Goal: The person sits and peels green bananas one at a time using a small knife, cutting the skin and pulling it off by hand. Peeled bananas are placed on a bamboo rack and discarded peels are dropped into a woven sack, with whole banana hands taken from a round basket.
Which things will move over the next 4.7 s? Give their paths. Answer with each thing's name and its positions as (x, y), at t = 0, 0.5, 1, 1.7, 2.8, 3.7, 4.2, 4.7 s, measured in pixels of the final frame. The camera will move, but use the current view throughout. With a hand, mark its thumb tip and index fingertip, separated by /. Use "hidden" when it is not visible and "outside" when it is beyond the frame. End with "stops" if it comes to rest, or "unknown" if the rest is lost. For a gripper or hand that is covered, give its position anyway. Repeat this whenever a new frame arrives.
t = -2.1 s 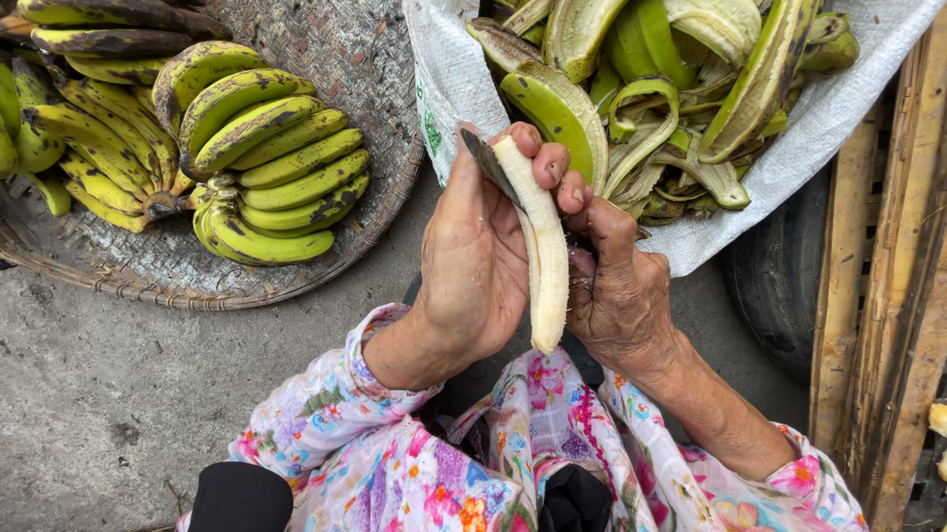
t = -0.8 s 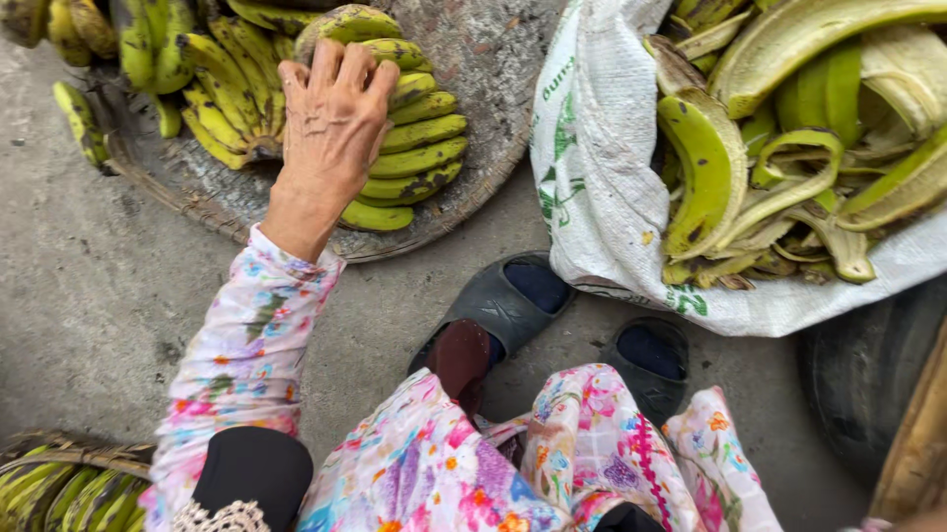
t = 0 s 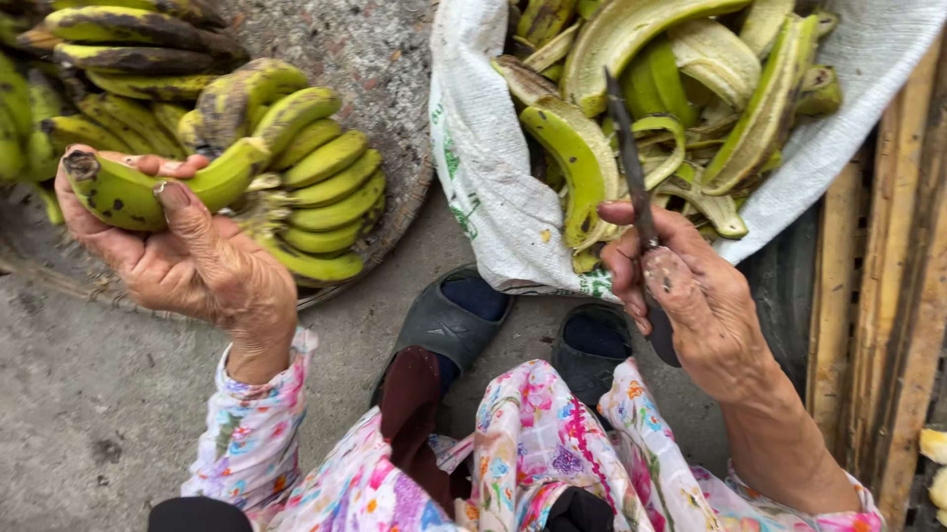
small dark knife: (638, 192) (653, 222) (576, 263) (638, 198) (633, 189) (799, 171) (843, 134) (598, 179)
banana: (166, 192) (22, 216) (552, 254) (571, 281) (609, 193) (628, 236) (536, 164) (612, 224)
green banana peel: hidden hidden hidden hidden hidden (667, 214) (720, 121) (653, 112)
left hand: (166, 187)/(73, 172) (27, 157)/(28, 112) (579, 271)/(589, 246) (611, 308)/(590, 224) (586, 179)/(590, 131) (620, 237)/(623, 159) (519, 123)/(517, 57) (556, 163)/(622, 115)
right hand: (663, 269)/(617, 213) (669, 286)/(623, 227) (618, 305)/(627, 204) (670, 269)/(640, 214) (646, 241)/(642, 203) (709, 218)/(697, 185) (784, 159)/(804, 117) (607, 259)/(626, 208)

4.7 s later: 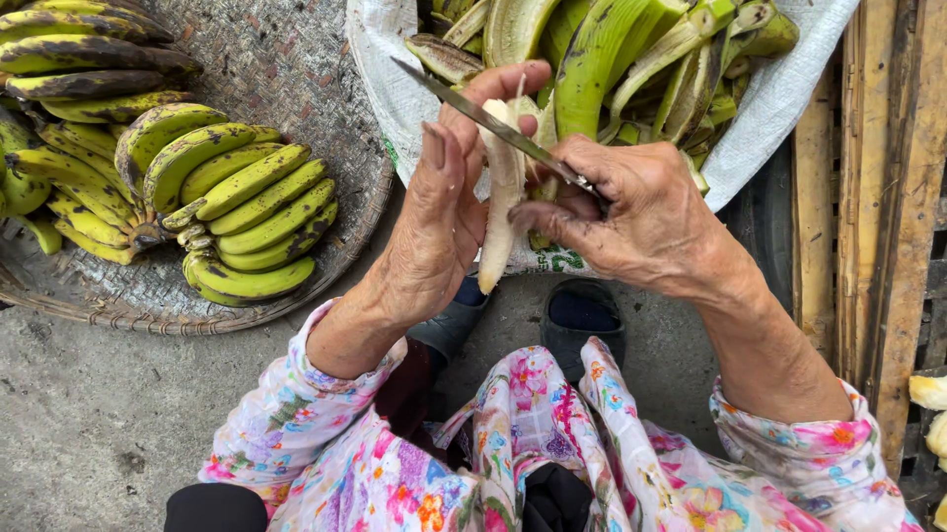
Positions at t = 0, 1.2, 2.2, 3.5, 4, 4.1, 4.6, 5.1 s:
small dark knife: (530, 148) (497, 238) (471, 213) hidden hidden hidden (722, 247) (541, 230)
banana: (505, 192) (390, 137) (493, 227) hidden hidden hidden hidden hidden
banana: (192, 149) (192, 149) (192, 149) (192, 149) (187, 156) (181, 158) (135, 145) (309, 161)
left hand: (422, 134)/(524, 76) (292, 76)/(319, 48) (421, 142)/(463, 137) (315, 151)/(246, 88) (299, 182)/(263, 99) (302, 187)/(262, 129) (139, 115)/(87, 76) (300, 157)/(281, 111)
right hand: (551, 230)/(562, 174) (557, 283)/(548, 238) (534, 254)/(542, 225) (739, 141)/(777, 107) (756, 189)/(768, 190) (758, 191)/(766, 196) (741, 181)/(725, 193) (541, 256)/(527, 185)

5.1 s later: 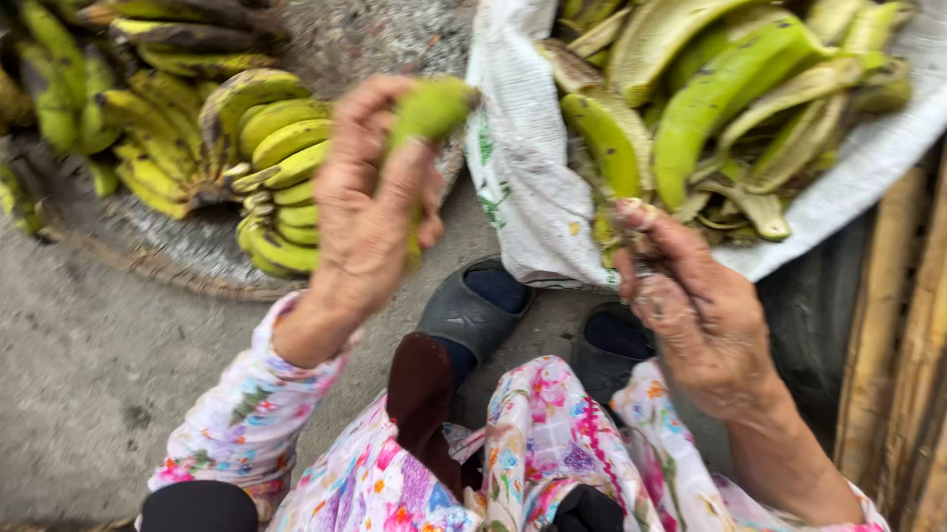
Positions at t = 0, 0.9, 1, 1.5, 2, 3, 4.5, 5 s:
small dark knife: (651, 259) (685, 184) (709, 191) (916, 219) (743, 195) (637, 222) (795, 197) (798, 209)
banana: (414, 148) (636, 240) (639, 255) (563, 142) (659, 167) (526, 101) (648, 236) (644, 262)
green banana peel: hidden hidden hidden hidden hidden hidden (690, 229) (670, 252)
left hand: (417, 143)/(403, 91) (642, 305)/(618, 210) (648, 321)/(620, 221) (507, 132)/(530, 102) (618, 175)/(610, 119) (497, 113)/(454, 71) (628, 241)/(644, 168) (640, 279)/(645, 188)
right hand: (651, 287)/(639, 209) (717, 274)/(691, 216) (739, 276)/(702, 215) (901, 280)/(869, 261) (688, 244)/(690, 215) (659, 283)/(660, 225) (748, 236)/(696, 227) (675, 280)/(695, 244)

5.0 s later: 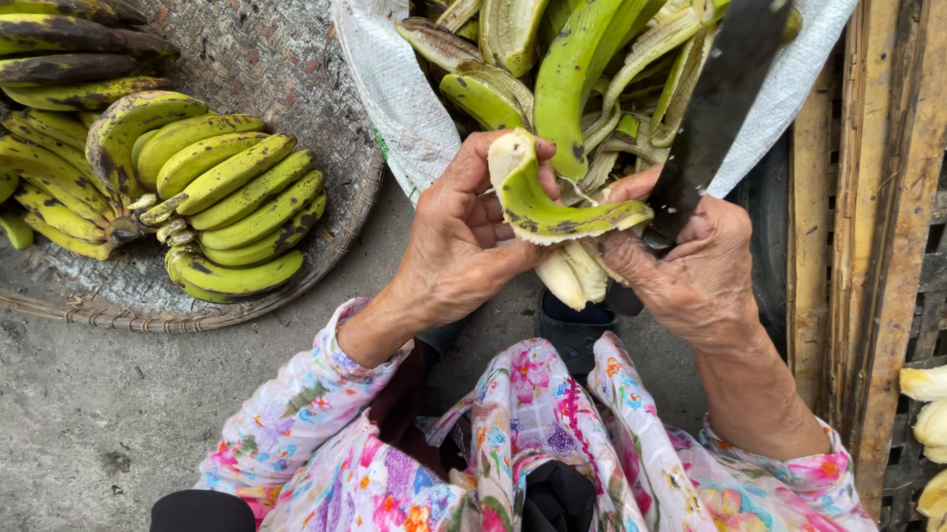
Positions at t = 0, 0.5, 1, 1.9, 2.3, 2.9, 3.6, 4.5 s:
small dark knife: (698, 148) (595, 191) (502, 230) (460, 223) (473, 229) (468, 199) (605, 156) hidden
banana: (545, 229) (477, 189) (368, 132) (443, 180) (480, 221) (504, 253) (504, 246) hidden
green banana peel: (570, 214) (677, 71) (645, 70) stops
left hand: (555, 246)/(543, 151) (478, 146)/(479, 80) (271, 85)/(303, 48) (351, 121)/(405, 103) (398, 128)/(430, 116) (369, 140)/(454, 175) (503, 200)/(504, 141) (176, 102)/(127, 41)
right hand: (594, 240)/(608, 200) (719, 144)/(767, 77) (556, 291)/(537, 238) (523, 273)/(523, 234) (524, 277)/(538, 234) (504, 266)/(537, 214) (565, 216)/(601, 166) (736, 195)/(728, 155)

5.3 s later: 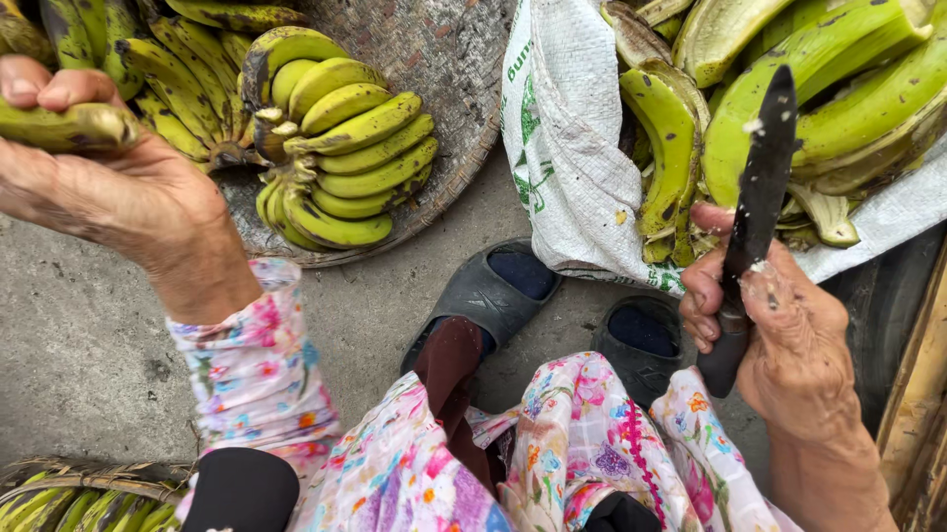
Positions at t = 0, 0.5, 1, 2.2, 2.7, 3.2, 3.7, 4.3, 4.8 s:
small dark knife: (752, 229) (635, 273) (663, 235) (749, 198) (726, 222) (808, 225) (687, 267) (855, 227) outside
banana: (62, 126) (673, 238) (671, 253) (712, 109) (691, 127) (652, 133) (704, 199) (710, 259) (699, 238)
green banana peel: hidden hidden hidden hidden hidden hidden hidden (704, 263) (921, 180)
left hand: (16, 62)/(19, 29) (636, 270)/(646, 203) (660, 293)/(656, 225) (629, 134)/(610, 30) (630, 156)/(604, 53) (563, 98)/(585, 54) (636, 173)/(654, 140) (682, 269)/(692, 215) (642, 223)/(691, 107)
right hand: (767, 278)/(710, 219) (681, 316)/(727, 216) (703, 292)/(713, 230) (771, 280)/(785, 216) (770, 300)/(765, 235) (752, 259)/(792, 183) (694, 284)/(722, 244) (779, 267)/(747, 264) outside

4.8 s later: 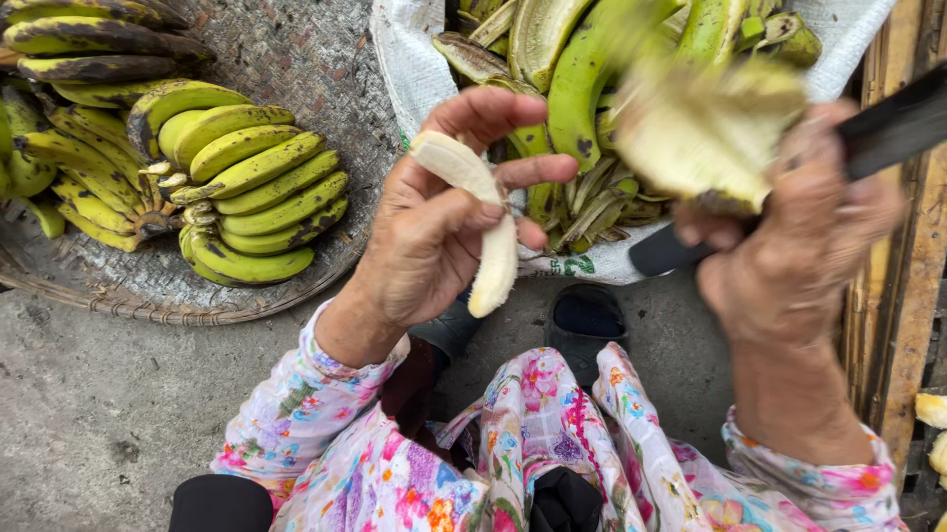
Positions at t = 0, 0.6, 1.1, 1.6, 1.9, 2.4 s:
small dark knife: (858, 148) (522, 265) (499, 265) (494, 247) (496, 234) (479, 221)
banana: (485, 214) (427, 154) (451, 183) (498, 215) (520, 249) (513, 249)
left hand: (495, 211)/(508, 102) (317, 94)/(377, 87) (352, 114)/(410, 133) (424, 130)/(469, 159) (446, 150)/(494, 185) (393, 167)/(478, 194)
right hand: (803, 136)/(774, 128) (583, 297)/(570, 263) (554, 295)/(552, 260) (548, 273)/(560, 246) (547, 265)/(561, 239) (530, 266)/(552, 222)

